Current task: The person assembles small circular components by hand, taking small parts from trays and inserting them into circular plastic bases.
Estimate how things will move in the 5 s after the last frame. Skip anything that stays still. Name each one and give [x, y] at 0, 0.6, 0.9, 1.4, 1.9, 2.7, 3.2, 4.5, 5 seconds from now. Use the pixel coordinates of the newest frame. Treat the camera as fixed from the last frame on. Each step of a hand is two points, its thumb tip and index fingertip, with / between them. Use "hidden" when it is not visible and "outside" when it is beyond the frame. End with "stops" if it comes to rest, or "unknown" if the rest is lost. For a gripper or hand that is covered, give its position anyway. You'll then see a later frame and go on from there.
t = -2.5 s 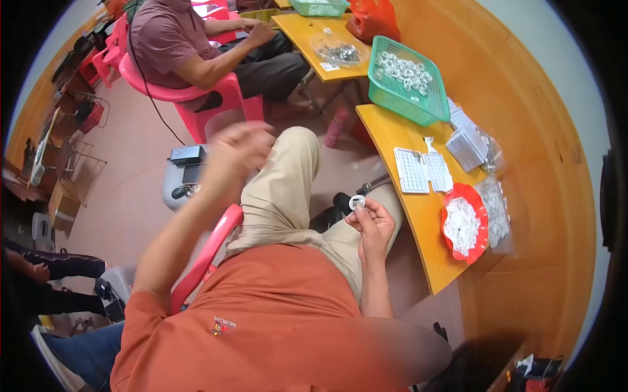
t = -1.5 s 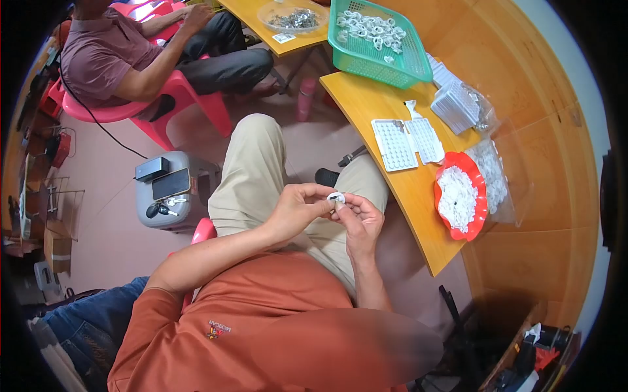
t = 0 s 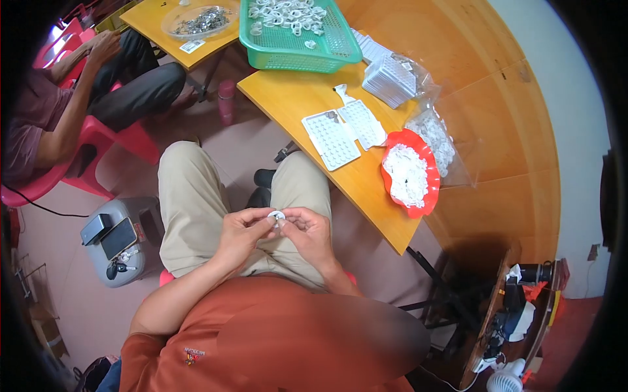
white round plastic base: [277, 217] [278, 223] stops
small white plastic cover: hidden hidden hidden hidden [400, 169] [403, 176] [336, 206] [284, 229] [282, 230]
left hand: [273, 217]/[276, 212] [274, 222]/[277, 216] [274, 222]/[278, 218] [274, 223]/[278, 219] [274, 227]/[278, 222] [276, 230]/[279, 224] [276, 231]/[281, 224] stops
right hand: [281, 223]/[278, 214] [401, 170]/[401, 167] [394, 177]/[396, 171] [396, 169]/[396, 169] [401, 169]/[399, 166] [401, 177]/[399, 172] [336, 209]/[334, 197] [290, 231]/[287, 221] [289, 230]/[286, 221]

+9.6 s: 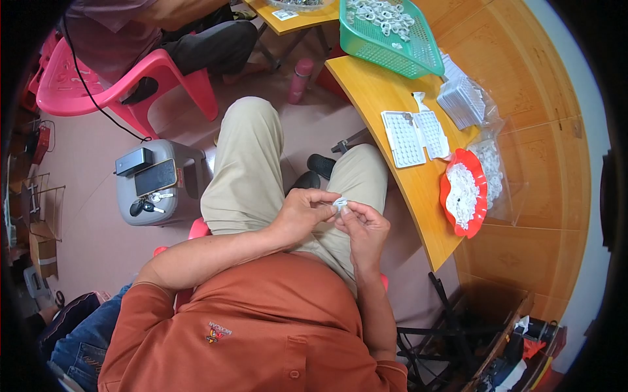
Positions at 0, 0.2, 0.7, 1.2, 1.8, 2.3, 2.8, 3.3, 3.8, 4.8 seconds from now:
white round plastic base: [339, 204] [339, 204] [340, 206] [341, 207] [392, 195] [505, 176] hidden hidden hidden hidden
small white plastic cover: [341, 206] [340, 205] [341, 208] [340, 209] [392, 196] hidden hidden hidden hidden hidden
white round plastic base: [396, 46] [396, 46] [396, 46] [396, 46] [396, 46] [396, 46] [396, 46] [396, 46] [401, 47] [334, 173]
left hand: [336, 209]/[342, 201] [336, 209]/[341, 201] [337, 211]/[343, 205] [337, 209]/[342, 203] [339, 211]/[342, 202] [337, 206]/[340, 201] [334, 197]/[337, 193] [327, 188]/[330, 183] [321, 186]/[327, 181] [326, 179]/[330, 169]
right hand: [345, 209]/[344, 204] [344, 209]/[344, 203] [345, 209]/[342, 205] [346, 209]/[343, 204] [399, 199]/[398, 194] [511, 164]/[510, 161] [444, 102]/[443, 101] [404, 43]/[406, 39] [401, 49]/[403, 46] [347, 168]/[332, 165]

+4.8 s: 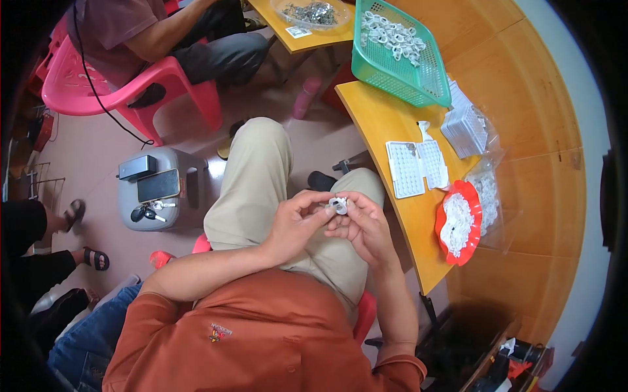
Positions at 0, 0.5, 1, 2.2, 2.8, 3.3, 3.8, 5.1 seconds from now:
white round plastic base: [338, 206] [334, 209] [333, 211] [337, 219] [335, 220] [336, 220] [336, 220] hidden
left hand: [329, 211]/[334, 201] [330, 212]/[331, 209] [330, 215]/[330, 209] [337, 223]/[336, 216] stops
right hand: [350, 203]/[336, 198] [351, 201]/[336, 199] [348, 207]/[336, 206] [418, 153]/[417, 155] [418, 152]/[418, 152] [416, 152]/[418, 151] [416, 151]/[417, 150] [416, 160]/[416, 158]

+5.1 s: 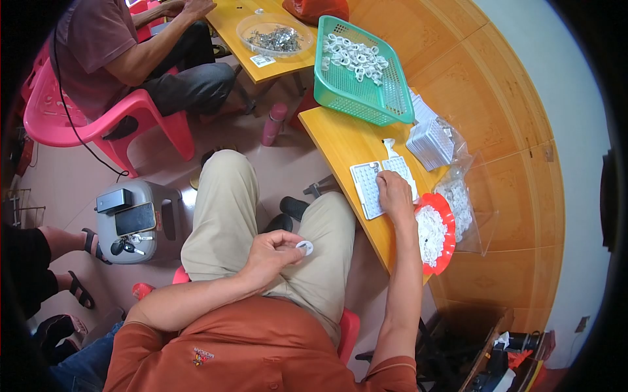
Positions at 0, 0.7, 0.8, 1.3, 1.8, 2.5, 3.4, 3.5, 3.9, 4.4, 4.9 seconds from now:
small silver button cells: hidden [383, 188] [382, 190] [326, 237] [311, 246] [304, 246] stops
right hand: [381, 179]/[381, 178] [384, 191]/[385, 185] [384, 194]/[384, 187] [328, 239]/[326, 230] [313, 249]/[313, 241] [310, 250]/[309, 243] stops

